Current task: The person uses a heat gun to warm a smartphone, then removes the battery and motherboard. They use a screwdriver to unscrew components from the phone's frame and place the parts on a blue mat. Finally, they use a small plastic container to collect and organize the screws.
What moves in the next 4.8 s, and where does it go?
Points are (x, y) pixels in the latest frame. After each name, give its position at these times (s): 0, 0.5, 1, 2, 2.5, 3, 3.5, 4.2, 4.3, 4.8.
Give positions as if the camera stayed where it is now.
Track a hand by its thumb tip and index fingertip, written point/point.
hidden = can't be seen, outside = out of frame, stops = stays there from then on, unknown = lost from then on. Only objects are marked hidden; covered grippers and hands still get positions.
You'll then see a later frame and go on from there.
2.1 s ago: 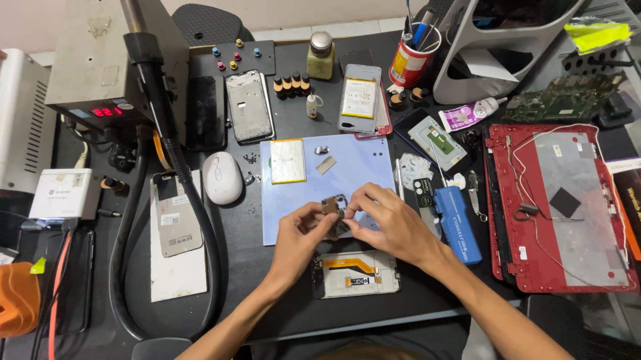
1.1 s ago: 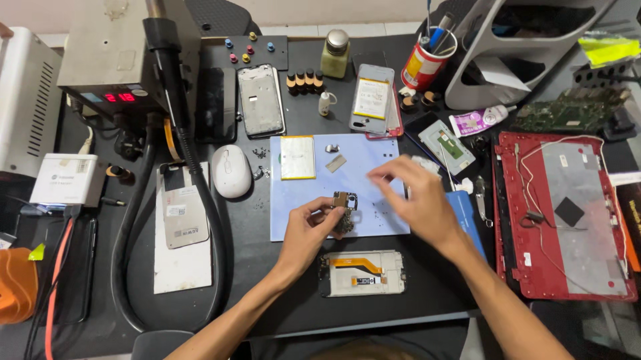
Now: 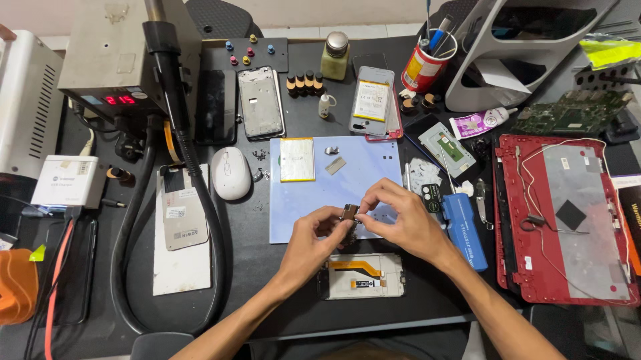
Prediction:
phone motherboard: (349, 220) (343, 211) (338, 202) (356, 195) stops
phone frame with orange flex cable: (362, 276) (362, 276) (362, 276) (379, 274) (379, 274) (380, 275) (365, 263) (327, 200) (328, 200) (322, 201)
left hand: (349, 225)/(353, 218) (339, 210)/(343, 210) (333, 207)/(325, 201) (369, 286)/(371, 253) (375, 301)/(376, 253) (367, 302)/(377, 248) (370, 294)/(358, 243) (318, 200)/(312, 185) (319, 200)/(312, 183) (323, 207)/(308, 173)
right hand: (362, 218)/(365, 210) (377, 131)/(382, 127) (350, 219)/(356, 189) (371, 200)/(370, 176) (374, 209)/(381, 165) (384, 196)/(389, 163) (394, 186)/(393, 168) (372, 209)/(367, 200) (378, 205)/(373, 195) (421, 180)/(425, 175)

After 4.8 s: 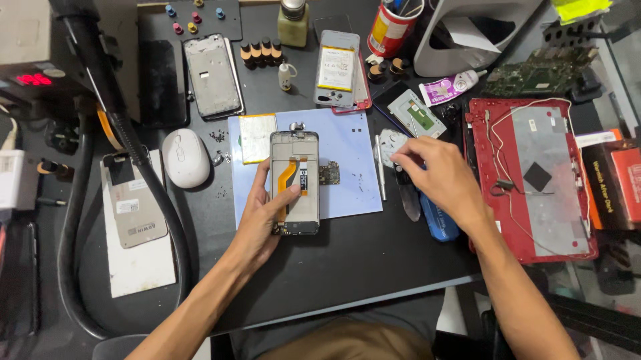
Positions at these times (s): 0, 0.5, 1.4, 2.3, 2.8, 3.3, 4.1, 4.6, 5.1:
phone frame with orange flex cable: (294, 183) (314, 193) (326, 202) (303, 189) (301, 185) (273, 174) (278, 181) (283, 182) (288, 185)
black precision screwdriver: hidden hidden hidden hidden outside (374, 144) (329, 234) (316, 235) (315, 237)
left hand: (297, 190)/(279, 154) (317, 201)/(311, 160) (328, 211)/(320, 169) (306, 197)/(300, 160) (303, 192)/(298, 154) (276, 176)/(268, 147) (273, 181)/(297, 176) (283, 188)/(278, 152) (291, 193)/(280, 152)
right hand: (398, 155)/(401, 150) (481, 146)/(482, 143) (482, 140)/(484, 138) (383, 15)/(390, 0) outside (398, 155)/(391, 148) (323, 246)/(330, 229) (321, 235)/(341, 241) (318, 241)/(331, 226)

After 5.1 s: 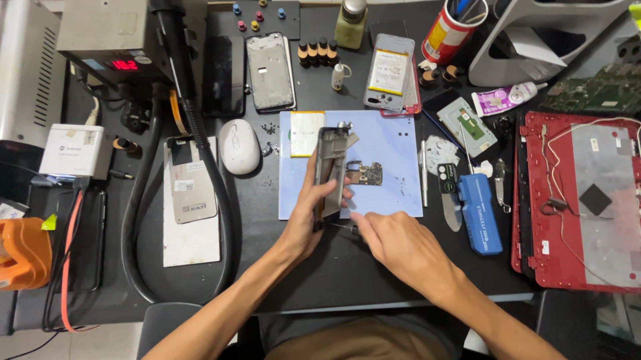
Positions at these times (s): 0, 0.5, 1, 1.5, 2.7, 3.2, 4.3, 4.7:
phone frame with orange flex cable: (330, 176) (326, 172) (330, 174) (331, 175) (323, 171) (230, 173) (197, 180) (226, 181)
black precision screwdriver: (351, 229) (356, 232) (351, 228) (358, 232) (365, 230) (337, 203) (297, 261) (283, 281)
left hand: (331, 184)/(323, 144) (328, 183)/(318, 142) (333, 184)/(325, 143) (334, 184)/(324, 143) (328, 176)/(319, 141) (241, 177)/(214, 154) (188, 183)/(221, 162) (201, 181)/(247, 155)
right hand: (353, 233)/(367, 220) (346, 240)/(365, 212) (350, 230)/(363, 228) (350, 241)/(364, 215) (358, 240)/(369, 221) (328, 211)/(333, 200) (268, 194)/(268, 172) (286, 287)/(255, 245)

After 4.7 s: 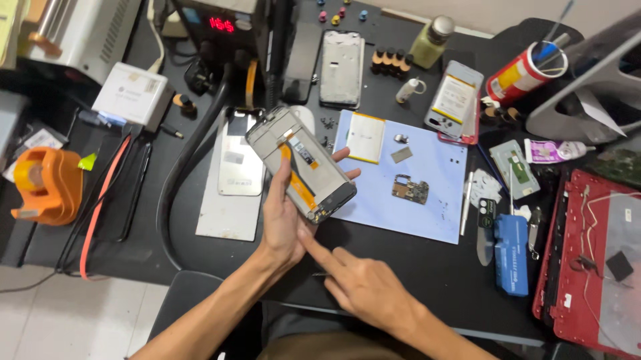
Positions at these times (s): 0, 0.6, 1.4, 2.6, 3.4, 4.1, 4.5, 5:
phone frame with orange flex cable: (301, 163) (298, 159) (302, 164) (295, 156) (291, 156) (262, 148) (262, 150) (291, 162)
black precision screwdriver: (329, 275) (380, 243) (352, 232) (324, 212) (332, 214) hidden hidden (376, 208)
left hand: (282, 158)/(324, 143) (299, 161)/(334, 165) (270, 150)/(332, 158) (274, 151)/(321, 162) (271, 150)/(318, 161) (245, 153)/(296, 152) (243, 153)/(303, 152) (257, 157)/(323, 155)
right hand: (327, 281)/(309, 233) (373, 254)/(374, 210) (345, 247)/(350, 224) (333, 220)/(347, 203) (323, 230)/(335, 197) (341, 191)/(336, 177) (324, 182)/(340, 188) (343, 203)/(351, 187)

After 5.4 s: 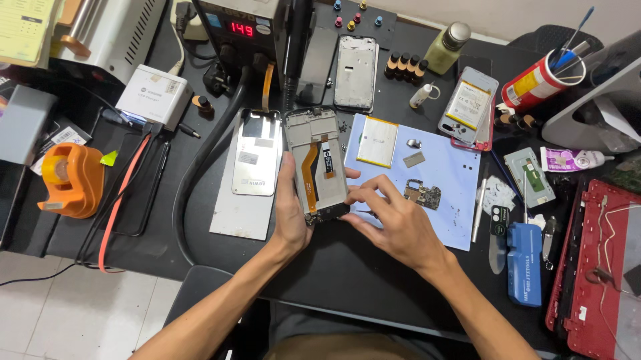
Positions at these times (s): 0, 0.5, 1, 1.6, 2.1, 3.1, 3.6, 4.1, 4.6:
phone frame with orange flex cable: (317, 165) (312, 161) (309, 160) (308, 166) (336, 183) (338, 188) (334, 186) (341, 182) (344, 181)
black precision screwdriver: (392, 222) (396, 237) (378, 241) (369, 227) (387, 235) (361, 242) (351, 253) (433, 221) (413, 250)
left hand: (283, 155)/(341, 156) (286, 151)/(341, 155) (285, 157)/(339, 158) (289, 173)/(333, 172) (313, 165)/(352, 171) (317, 174)/(346, 173) (312, 173)/(345, 181) (314, 168)/(361, 183) (317, 168)/(368, 185)
right hand: (345, 222)/(352, 198) (361, 226)/(360, 213) (347, 229)/(352, 199) (331, 224)/(341, 206) (367, 238)/(363, 218) (358, 246)/(359, 226) (360, 243)/(357, 213) (407, 215)/(405, 204) (393, 243)/(395, 231)

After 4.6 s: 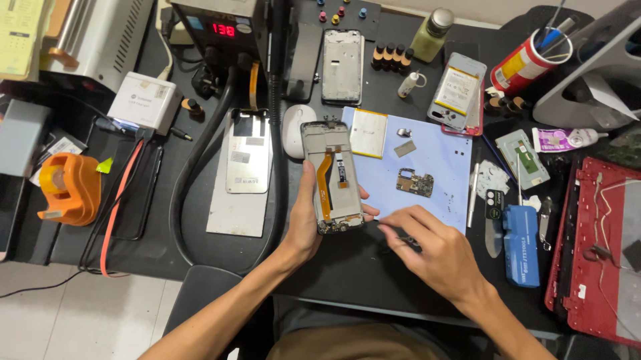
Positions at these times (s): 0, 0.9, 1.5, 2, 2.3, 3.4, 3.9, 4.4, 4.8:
phone frame with orange flex cable: (333, 177) (330, 178) (329, 177) (352, 186) (372, 194) (476, 93) (478, 99) stops
black precision screwdriver: (406, 241) (346, 246) (389, 244) (404, 246) (479, 253) (533, 256) (497, 250) (464, 257) (470, 234)
small charging sub-board: (340, 224) (338, 224) (337, 224) (354, 236) (440, 227) (499, 225) (463, 222) (430, 249) hidden
left hand: (305, 165)/(358, 179) (306, 168)/(352, 186) (299, 166)/(351, 175) (328, 172)/(370, 187) (368, 182)/(378, 177) (464, 92)/(470, 71) (419, 246)/(420, 224) (402, 259)/(405, 244) (430, 253)/(444, 224)
right hand: (385, 236)/(387, 224) (346, 236)/(343, 219) (359, 237)/(359, 221) (380, 243)/(379, 231) (445, 239)/(447, 233) (504, 238)/(504, 234) (471, 235)/(472, 233) (442, 250)/(442, 239) (443, 226)/(435, 218)

